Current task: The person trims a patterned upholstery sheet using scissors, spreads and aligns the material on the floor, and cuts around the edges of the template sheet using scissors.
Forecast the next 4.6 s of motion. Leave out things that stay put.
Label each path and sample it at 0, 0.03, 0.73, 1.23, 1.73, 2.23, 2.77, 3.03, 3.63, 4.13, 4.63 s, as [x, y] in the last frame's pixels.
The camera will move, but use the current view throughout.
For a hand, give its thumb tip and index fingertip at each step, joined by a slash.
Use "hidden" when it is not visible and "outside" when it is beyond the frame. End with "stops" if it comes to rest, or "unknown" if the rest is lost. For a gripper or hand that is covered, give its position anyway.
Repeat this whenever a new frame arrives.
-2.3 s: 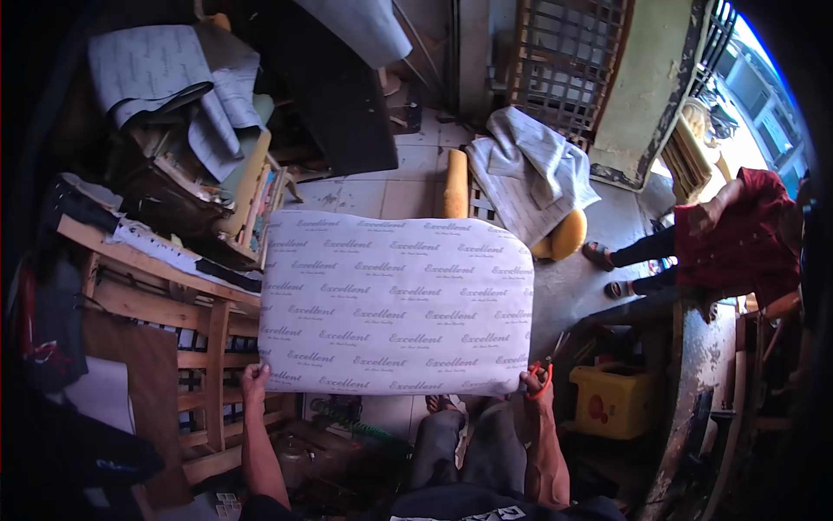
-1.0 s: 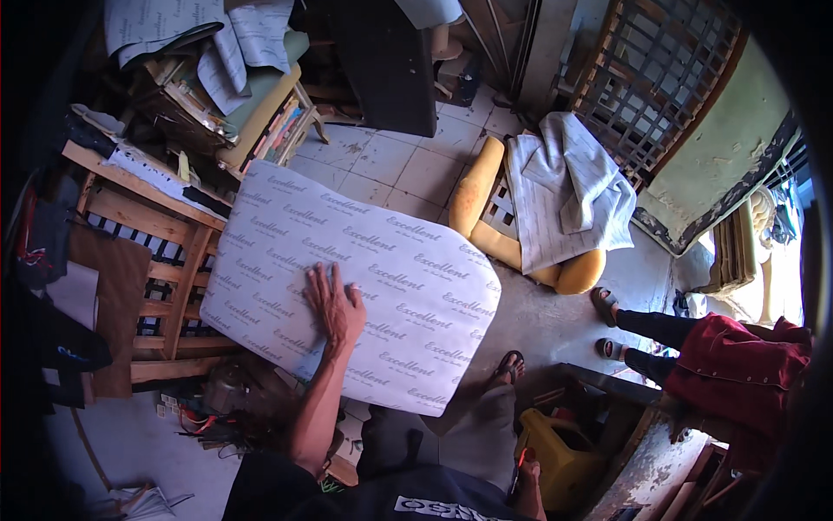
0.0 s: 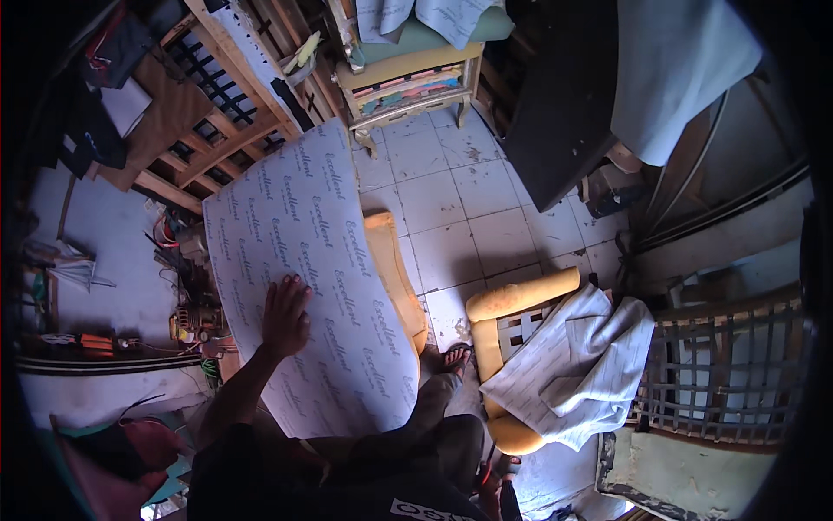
orange-handled scissors: [487, 469] [495, 464] [539, 292] [442, 171] [400, 138] [399, 143] [389, 132] [325, 126] [298, 160] [304, 161] [296, 166]
brown upholstery sheet with printed white backing: [312, 287] [313, 285] [296, 264] [270, 198] [266, 190] [264, 204] [260, 203] [263, 217] [250, 223] [247, 224] [248, 230]
left hand: [304, 313]/[306, 288] [304, 313]/[307, 288] [317, 321]/[317, 296] [319, 185]/[301, 176] [325, 156]/[306, 158] [331, 152]/[309, 158] [297, 180]/[278, 171] [254, 201]/[234, 194] [260, 197]/[246, 190] stops
right hand: [500, 454]/[502, 458] [499, 450]/[499, 457] [529, 293]/[547, 302] [437, 177]/[450, 174] [405, 141]/[409, 137] [406, 146]/[403, 145] [394, 140]/[392, 134] [334, 133]/[329, 127] [300, 158]/[304, 160] [309, 157]/[308, 159] [305, 165]/[300, 163]

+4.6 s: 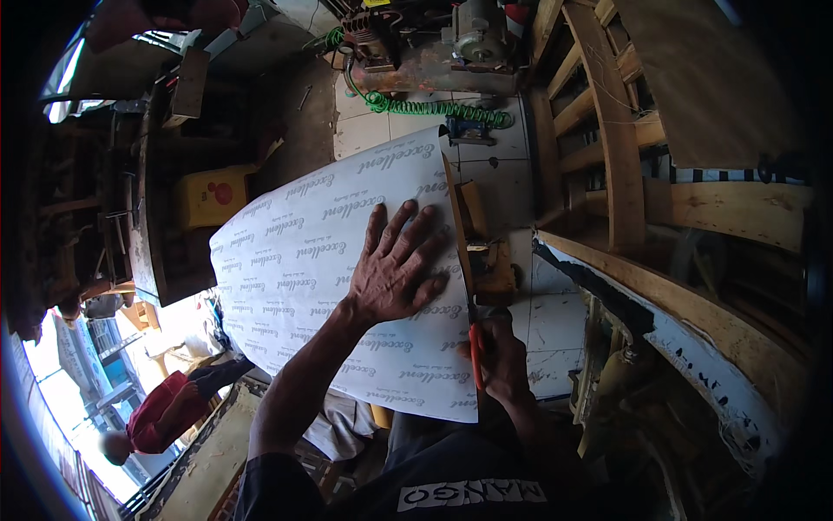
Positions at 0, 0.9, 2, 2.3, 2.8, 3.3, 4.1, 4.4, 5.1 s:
orange-handled scissors: [472, 323] [467, 292] [457, 248] [455, 241] [454, 230] [452, 207] [470, 204] [474, 195] [466, 179]
brown upholstery sheet with printed white backing: [349, 280] hidden [345, 278] [343, 278] [342, 276] [333, 280] [340, 255] [347, 265] [344, 249]
right hand: [457, 348]/[476, 329] [452, 313]/[470, 302] [445, 275]/[463, 273] [435, 263]/[464, 264] [435, 250]/[462, 255] [433, 222]/[459, 235] [461, 210]/[470, 226] [462, 201]/[471, 219] [450, 182]/[468, 210]

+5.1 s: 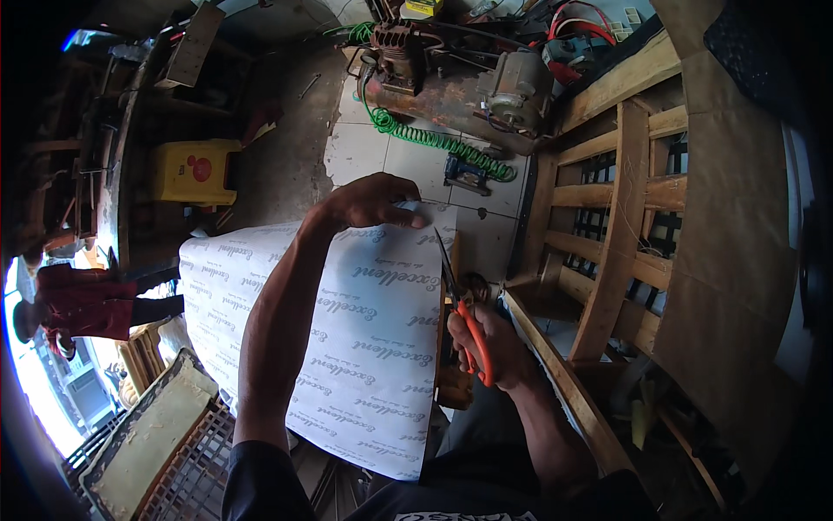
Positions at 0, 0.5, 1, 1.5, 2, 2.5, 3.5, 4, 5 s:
orange-handled scissors: [461, 303] [448, 299] [464, 308] [459, 308] [451, 285] [450, 270] [455, 275] [452, 277] [449, 268]
left hand: [423, 223]/[418, 200] [423, 223]/[419, 200] [424, 221]/[417, 201] [424, 216]/[414, 198] [424, 204]/[413, 204] [425, 204]/[418, 202] [415, 215]/[413, 184] stops
right hand: [446, 314]/[452, 326] [429, 312]/[439, 324] [452, 323]/[460, 325] [448, 326]/[452, 327] [435, 303]/[446, 313] [437, 282]/[448, 296] [439, 293]/[450, 298] [438, 297]/[451, 299] [435, 282]/[451, 297]

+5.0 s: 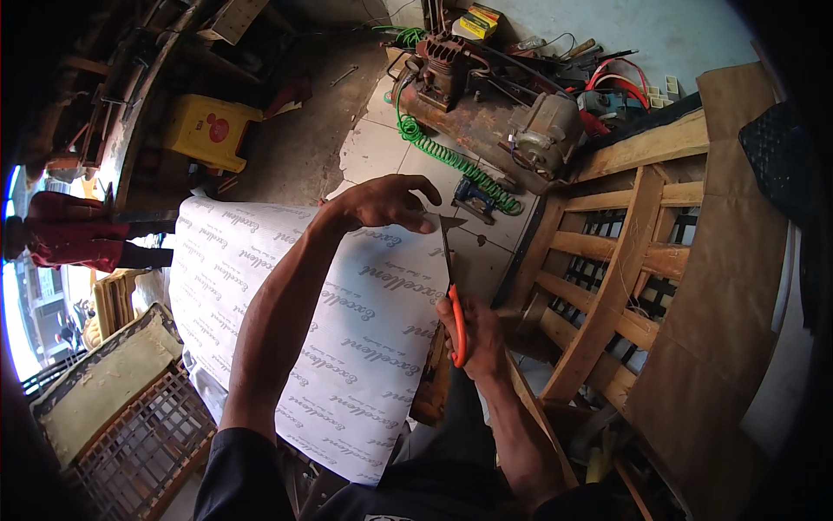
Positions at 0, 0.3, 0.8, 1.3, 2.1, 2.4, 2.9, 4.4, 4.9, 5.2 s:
orange-handled scissors: [453, 288] [457, 288] [464, 332] [447, 342] [444, 346] [429, 396] [225, 506] [107, 355] [72, 300] [72, 254]
brown upholstery sheet with printed white backing: [316, 326] [314, 330] [316, 337] [307, 326] [302, 329] [268, 336] [244, 327] stops
left hand: [433, 230]/[434, 199] [434, 231]/[438, 198] [416, 239]/[424, 221] [420, 319]/[437, 290] [420, 318]/[440, 288] [416, 367]/[419, 330] [249, 437]/[250, 431] [246, 403]/[251, 401] [139, 331]/[145, 327] [181, 359]/[184, 358]
right hand: [437, 298]/[447, 315] [438, 295]/[449, 312] [432, 337]/[445, 341] [420, 347]/[429, 354] [435, 346]/[438, 353] [468, 345]/[471, 345] [288, 448]/[304, 445] [172, 332]/[178, 317] [120, 292]/[129, 270] [109, 228]/[117, 211]

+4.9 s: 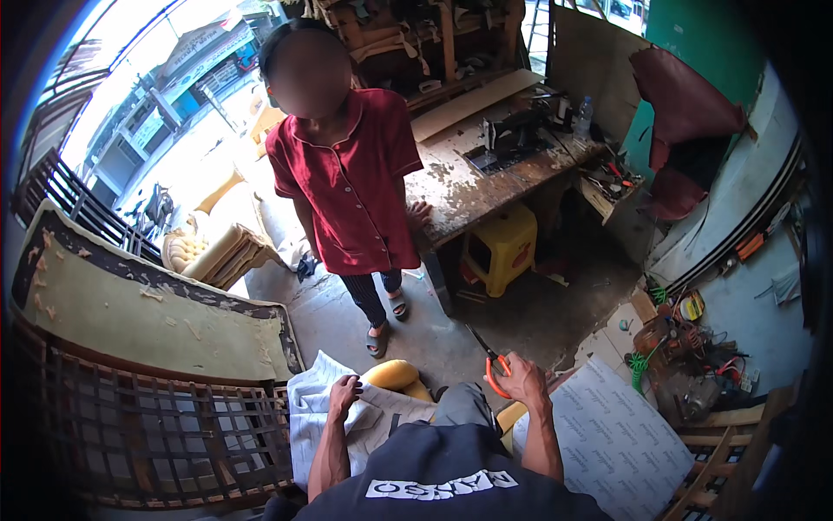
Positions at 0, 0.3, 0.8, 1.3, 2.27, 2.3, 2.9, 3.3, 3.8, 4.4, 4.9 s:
orange-handled scissors: [493, 357] [473, 280] [472, 214] [470, 211] stops
brown upholstery sheet with printed white backing: [612, 443] [612, 443] [612, 443] [612, 443] [604, 458] [612, 454] [699, 360] [609, 488] [589, 477] [589, 473] [600, 469]
left hand: [355, 377]/[359, 376] [363, 428]/[368, 429] [439, 439]/[440, 438] [594, 383]/[599, 366] [610, 385]/[608, 389] [614, 391]/[609, 397] [754, 412]/[744, 429] [614, 514]/outside [615, 476]/[615, 496] [615, 441]/[609, 463] [607, 375]/[591, 400]
right hand: [487, 374]/[509, 362] [487, 289]/[504, 283] [477, 222]/[477, 215] [446, 332]/[438, 333] [570, 353]/[556, 373] [576, 355]/[568, 379] [668, 332]/[677, 346] [520, 380]/[500, 372] [608, 269]/[605, 268] [583, 279]/[580, 282] [596, 290]/[594, 292]

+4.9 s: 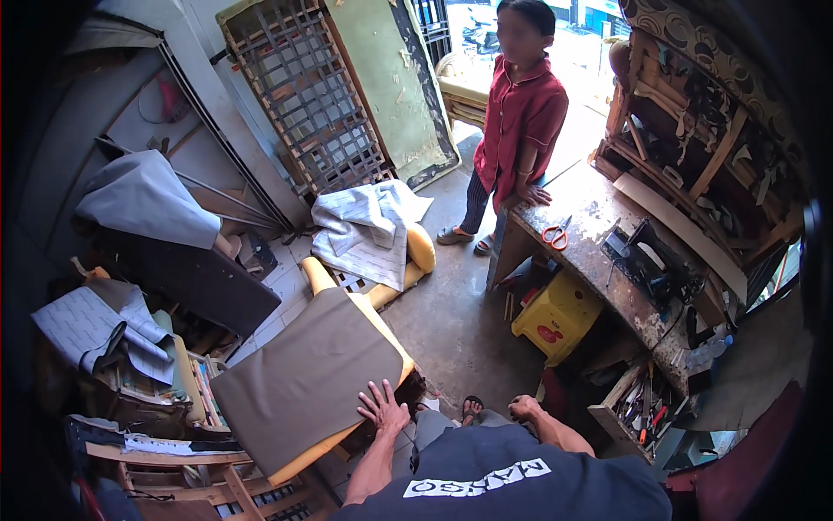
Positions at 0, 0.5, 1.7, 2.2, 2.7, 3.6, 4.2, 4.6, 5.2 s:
brown upholstery sheet with printed white backing: [308, 380] [306, 379] [311, 382] [311, 384] [304, 388] [309, 446] [279, 403] [374, 232] [327, 208]
left hand: [406, 402]/[382, 379] [404, 408]/[382, 378] [400, 413]/[394, 383] [362, 424]/[371, 426] [323, 434]/[335, 434] [310, 506]/[322, 516] [265, 398]/[261, 402] [380, 267]/[379, 264] [298, 156]/[295, 168]
right hand: [510, 403]/[510, 404] [512, 396]/[511, 398] [517, 410]/[516, 411] [505, 396]/[505, 397] [483, 352]/[484, 353] [449, 334]/[451, 335] [452, 322]/[453, 323] [409, 266]/[389, 255] [387, 161]/[389, 163]

